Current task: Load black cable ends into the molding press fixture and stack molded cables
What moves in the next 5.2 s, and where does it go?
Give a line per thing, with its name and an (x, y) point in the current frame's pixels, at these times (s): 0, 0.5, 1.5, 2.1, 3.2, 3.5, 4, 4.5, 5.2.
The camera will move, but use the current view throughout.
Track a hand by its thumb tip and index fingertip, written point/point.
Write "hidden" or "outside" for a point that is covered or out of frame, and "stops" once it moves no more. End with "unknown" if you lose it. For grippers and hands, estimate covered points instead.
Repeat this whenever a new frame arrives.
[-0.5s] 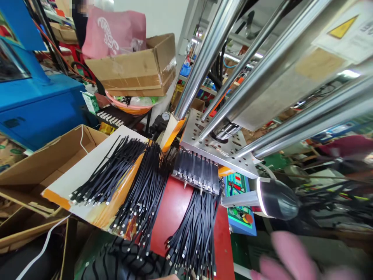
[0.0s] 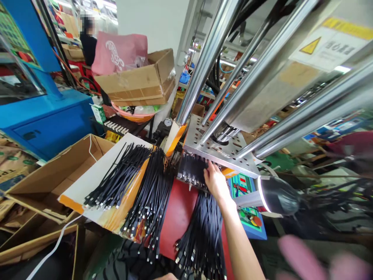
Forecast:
bunch of black flat cables: (193, 170) (191, 195) (185, 278) (167, 238) hidden hidden hidden hidden hidden
pair of black flat cables: hidden hidden hidden hidden hidden (163, 226) (182, 224) (187, 232) (197, 223)
right hand: (207, 170)/(206, 164) (215, 177)/(214, 175) unknown

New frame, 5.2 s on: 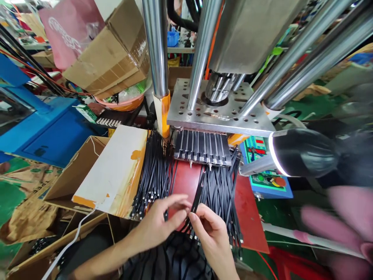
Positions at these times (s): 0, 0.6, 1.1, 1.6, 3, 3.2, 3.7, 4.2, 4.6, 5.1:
pair of black flat cables: (195, 202) (193, 206) (180, 193) (180, 144) (185, 144) stops
pair of black flat cables: hidden hidden hidden hidden hidden hidden (165, 212) (168, 228) (188, 205) (202, 205)
left hand: (189, 211)/(193, 202) (199, 193)/(202, 195) (191, 168)/(189, 173) (177, 137)/(180, 131) (188, 135)/(185, 131) (184, 134)/(184, 132) (156, 216)/(160, 215) (169, 206)/(174, 200) (190, 200)/(198, 206) (194, 219)/(200, 213)
right hand: (189, 212)/(193, 227) (197, 211)/(191, 210) (176, 208)/(183, 221) (181, 139)/(190, 148) (194, 128)/(189, 125) (195, 131)/(191, 125) (170, 221)/(168, 221) (182, 229)/(185, 235) (196, 224)/(200, 237) (195, 207)/(192, 218)

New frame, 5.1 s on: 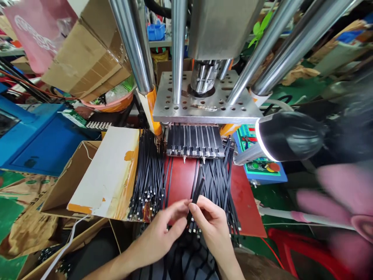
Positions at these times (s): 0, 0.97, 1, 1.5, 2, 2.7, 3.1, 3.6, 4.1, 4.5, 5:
pair of black flat cables: (196, 198) (182, 195) (181, 195) (184, 139) (186, 140) stops
left hand: (188, 213)/(195, 206) (194, 178)/(190, 181) (192, 171)/(189, 175) (177, 129)/(178, 123) (182, 157)/(189, 148) (195, 161)/(191, 141) (191, 127)/(190, 124) (152, 205)/(158, 201) (156, 207)/(160, 198) (157, 207)/(161, 199) (163, 212)/(166, 206)
right hand: (189, 201)/(187, 212) (180, 195)/(185, 206) (177, 198)/(183, 208) (185, 139)/(194, 149) (185, 131)/(187, 135) (201, 143)/(191, 136) (195, 118)/(189, 114) (165, 216)/(166, 216) (168, 207)/(169, 208) (170, 210)/(169, 209) (178, 216)/(175, 215)

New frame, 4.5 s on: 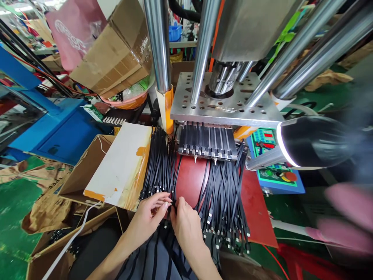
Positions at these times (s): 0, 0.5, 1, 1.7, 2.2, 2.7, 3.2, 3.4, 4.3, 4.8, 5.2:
pair of black flat cables: (174, 198) (179, 202) (179, 216) (199, 206) (202, 203) (203, 198) (197, 182) (211, 144) (214, 142) (215, 143) (214, 146)
left hand: (167, 202)/(170, 196) (172, 207)/(175, 203) (179, 201)/(183, 199) (203, 210)/(206, 219) (212, 190)/(212, 190) (216, 192)/(211, 194) (213, 148)/(206, 153) (210, 133)/(206, 136) (214, 165)/(217, 151) (218, 153)/(216, 136) (217, 125)/(213, 126)
right hand: (177, 207)/(177, 207) (185, 214)/(182, 213) (183, 220)/(188, 223) (198, 237)/(200, 243) (200, 206)/(197, 217) (199, 202)/(197, 211) (192, 204)/(198, 217) (218, 155)/(228, 167) (214, 130)/(214, 133) (224, 142)/(216, 134) (224, 118)/(215, 114)

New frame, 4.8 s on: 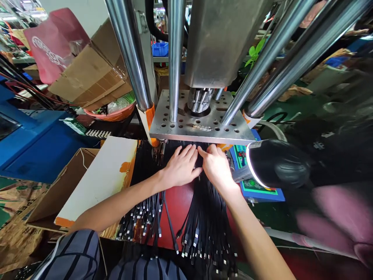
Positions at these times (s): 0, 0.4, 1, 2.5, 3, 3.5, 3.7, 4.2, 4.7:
pair of black flat cables: hidden hidden (164, 224) (178, 263) (179, 268) (188, 258) (182, 224) (200, 222) (202, 230)
left hand: (201, 168)/(198, 150) (199, 140)/(196, 140) (160, 248)/(165, 228) (184, 244)/(191, 252) (180, 278)/outside (190, 260)/(197, 277) (182, 240)/(189, 246) (191, 246)/(195, 242) (205, 216)/(208, 216)
right hand: (206, 156)/(199, 148) (205, 133)/(197, 128) (173, 240)/(169, 243) unknown

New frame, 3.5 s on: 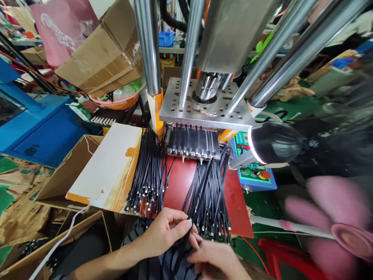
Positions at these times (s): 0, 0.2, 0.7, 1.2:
pair of black flat cables: (191, 222) (185, 198) (202, 196) (204, 200)
left hand: (194, 221)/(199, 236) (186, 209)/(191, 216) (193, 214)/(196, 213) (208, 187)/(210, 188)

